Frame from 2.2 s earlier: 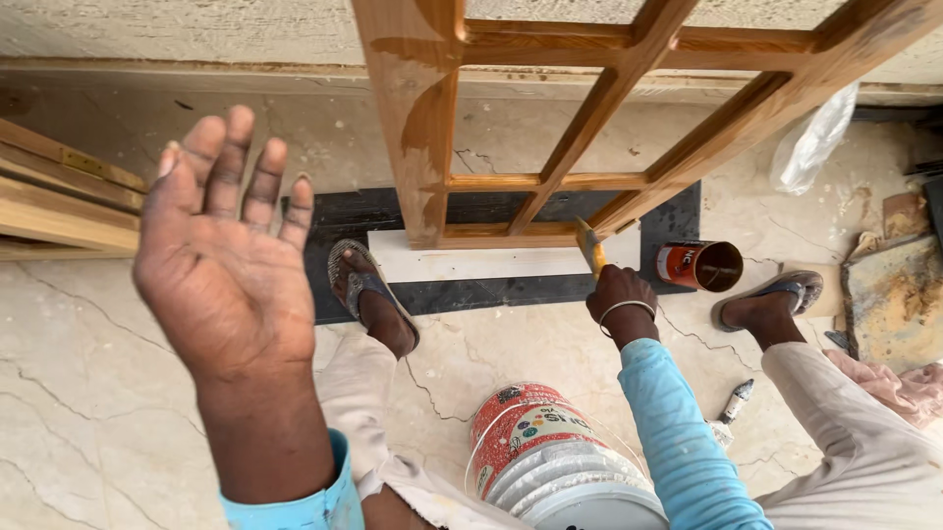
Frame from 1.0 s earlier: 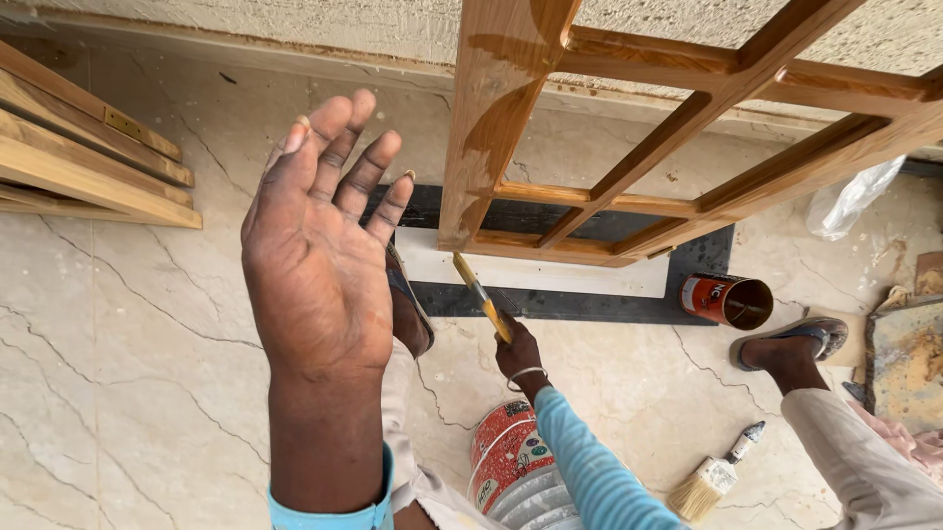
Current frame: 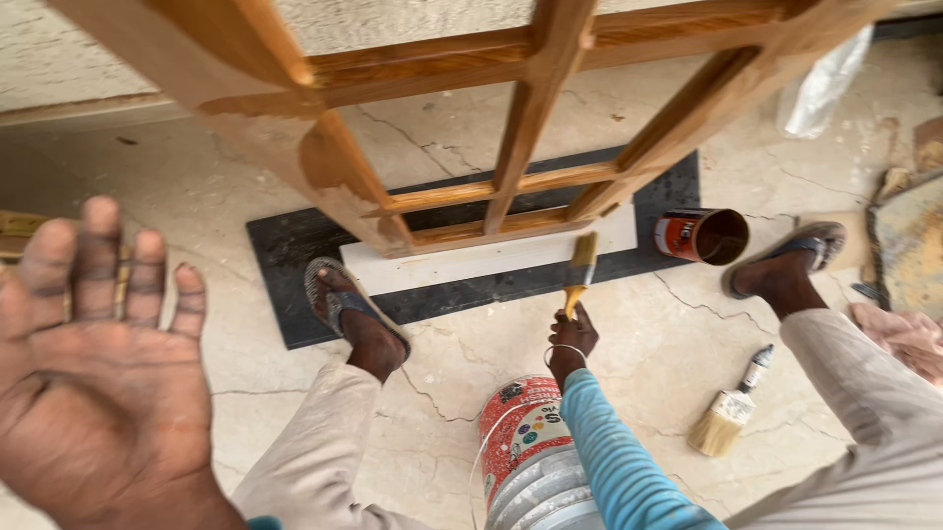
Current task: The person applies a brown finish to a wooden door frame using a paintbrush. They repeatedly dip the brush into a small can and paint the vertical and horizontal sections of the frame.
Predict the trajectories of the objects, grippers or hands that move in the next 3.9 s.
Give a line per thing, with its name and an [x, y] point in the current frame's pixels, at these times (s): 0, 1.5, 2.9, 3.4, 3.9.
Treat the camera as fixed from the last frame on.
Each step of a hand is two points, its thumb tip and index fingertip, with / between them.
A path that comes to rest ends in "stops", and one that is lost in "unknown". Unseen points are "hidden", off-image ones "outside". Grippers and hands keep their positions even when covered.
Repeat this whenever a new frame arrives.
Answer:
yellow paintbrush with red-tipped handle: [578, 283] [555, 297] [910, 380] [743, 283] [744, 273]
left hand: [12, 305]/[74, 252] [66, 240]/[123, 205] [80, 202]/[103, 164] unknown
right hand: [558, 308]/[572, 293] [541, 321]/[551, 305] outside [757, 282]/[764, 291] [773, 279]/[771, 286]

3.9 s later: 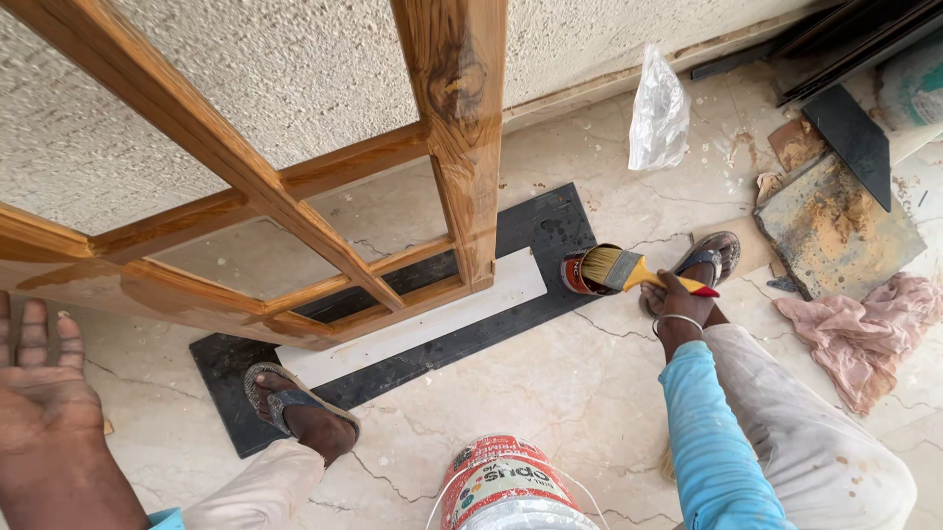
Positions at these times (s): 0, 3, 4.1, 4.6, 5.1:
yellow paintbrush with red-tipped handle: [638, 272] hidden hidden hidden outside

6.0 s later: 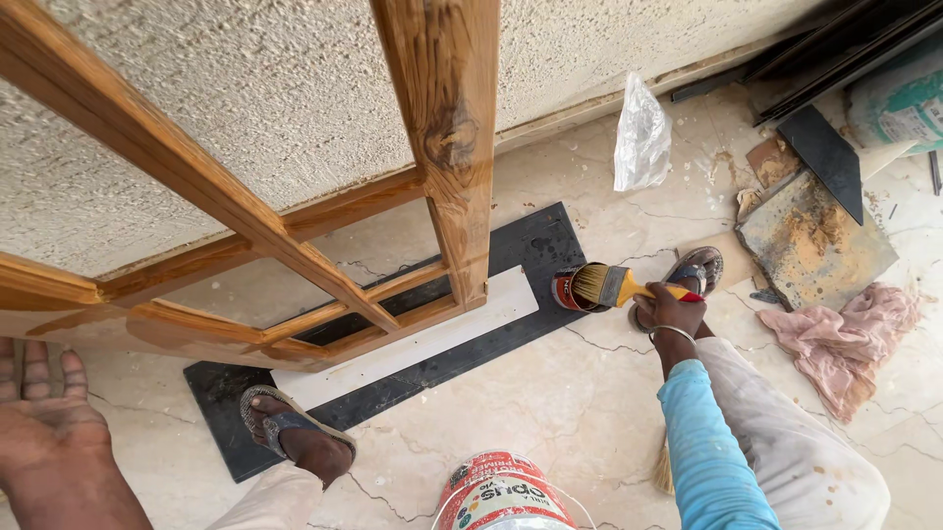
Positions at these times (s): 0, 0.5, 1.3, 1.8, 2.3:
yellow paintbrush with red-tipped handle: [626, 289] [667, 299] hidden hidden hidden
left hand: outside outside/[17, 345] [51, 315]/[67, 295] [43, 343]/[62, 319] [36, 352]/[58, 320]
right hand: [657, 283]/[667, 292] [718, 130]/[719, 133] unknown

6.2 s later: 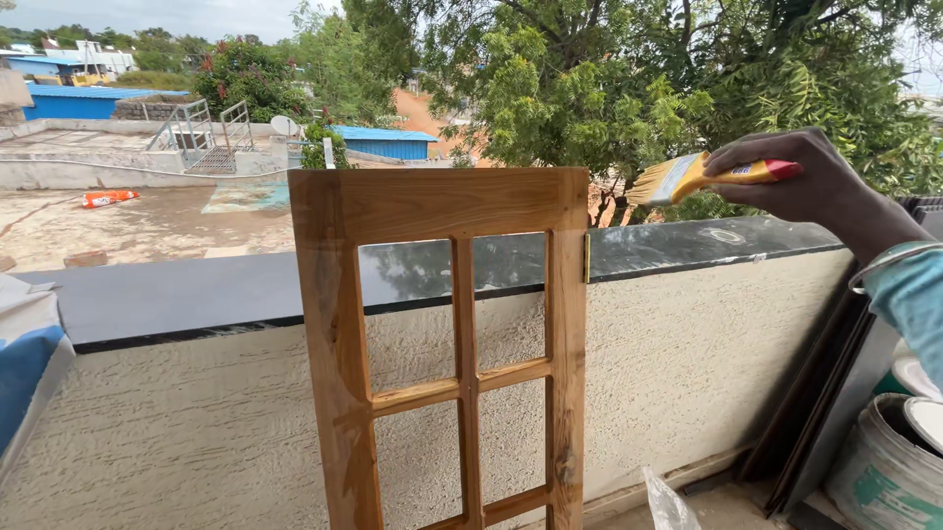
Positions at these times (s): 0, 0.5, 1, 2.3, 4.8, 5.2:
yellow paintbrush with red-tipped handle: [698, 174] [659, 205] [620, 256] outside [582, 330] [583, 396]
right hand: [713, 193]/[705, 166] [678, 210]/[682, 212] [629, 265]/[634, 265] outside [575, 356]/[584, 341] [585, 422]/[591, 407]

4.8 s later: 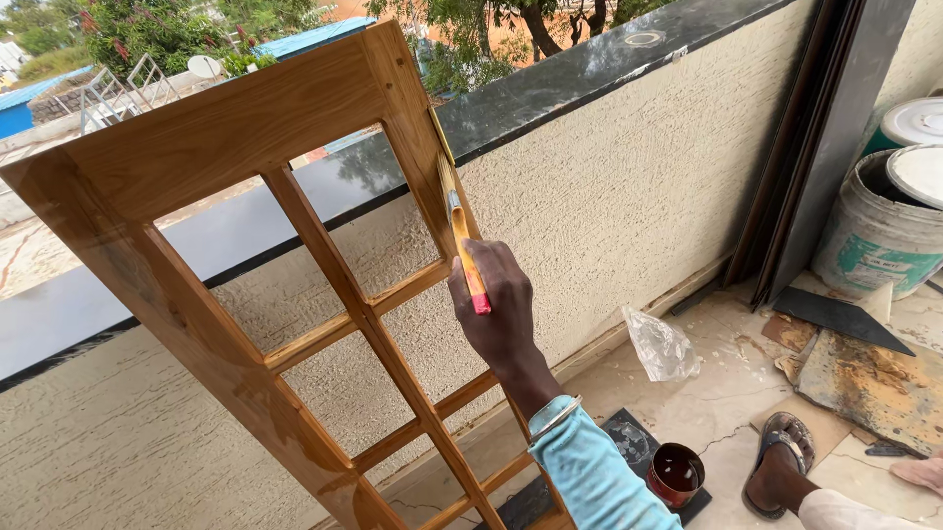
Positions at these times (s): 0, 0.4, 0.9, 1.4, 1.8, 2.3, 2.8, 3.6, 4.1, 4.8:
yellow paintbrush with red-tipped handle: [460, 228] [496, 294] [540, 406] [566, 474] [558, 428] [571, 493] [572, 489] [477, 200] [499, 224] [484, 62]
right hand: [459, 261]/[466, 240] [503, 322]/[507, 304] [550, 431]/[552, 413] [575, 500]/[577, 486] [567, 467]/[568, 455] [577, 520]/[576, 509] [572, 519]/[571, 508] [492, 222]/[492, 214] [513, 259]/[510, 250] [509, 49]/[521, 59]

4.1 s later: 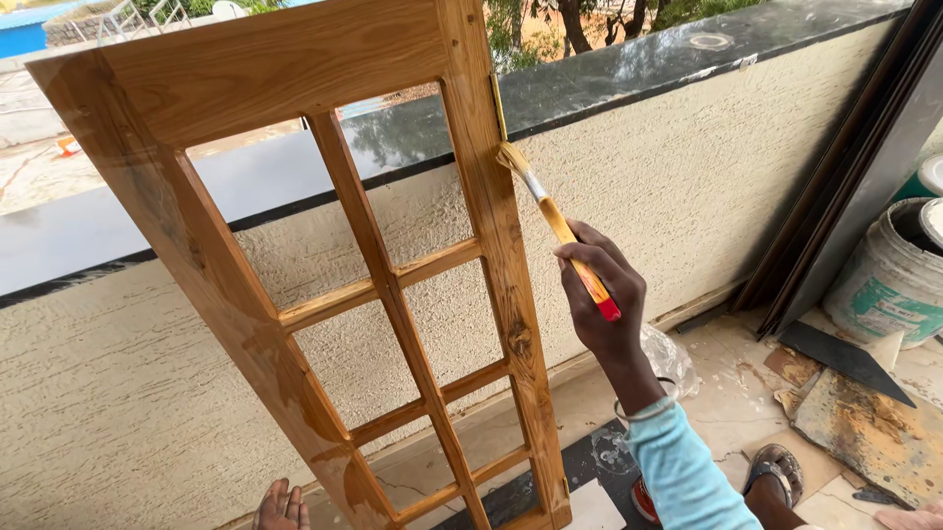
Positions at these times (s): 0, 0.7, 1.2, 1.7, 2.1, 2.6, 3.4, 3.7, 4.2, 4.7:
yellow paintbrush with red-tipped handle: [551, 215] [586, 32] [497, 10] [538, 270] [556, 385] [675, 439] [665, 440] [694, 471] [599, 200] [548, 292]
left hand: [262, 481]/[273, 473] [271, 477]/[285, 466] [262, 470]/[273, 457] [259, 478]/[271, 465] [260, 474]/[271, 461] [248, 491]/[252, 478] [269, 464]/[271, 458] [277, 468]/[279, 461] [264, 485]/[268, 477] [257, 481]/[266, 470]
right hand: [559, 254]/[559, 244] [621, 22]/[628, 36] outside/[526, 12] unknown

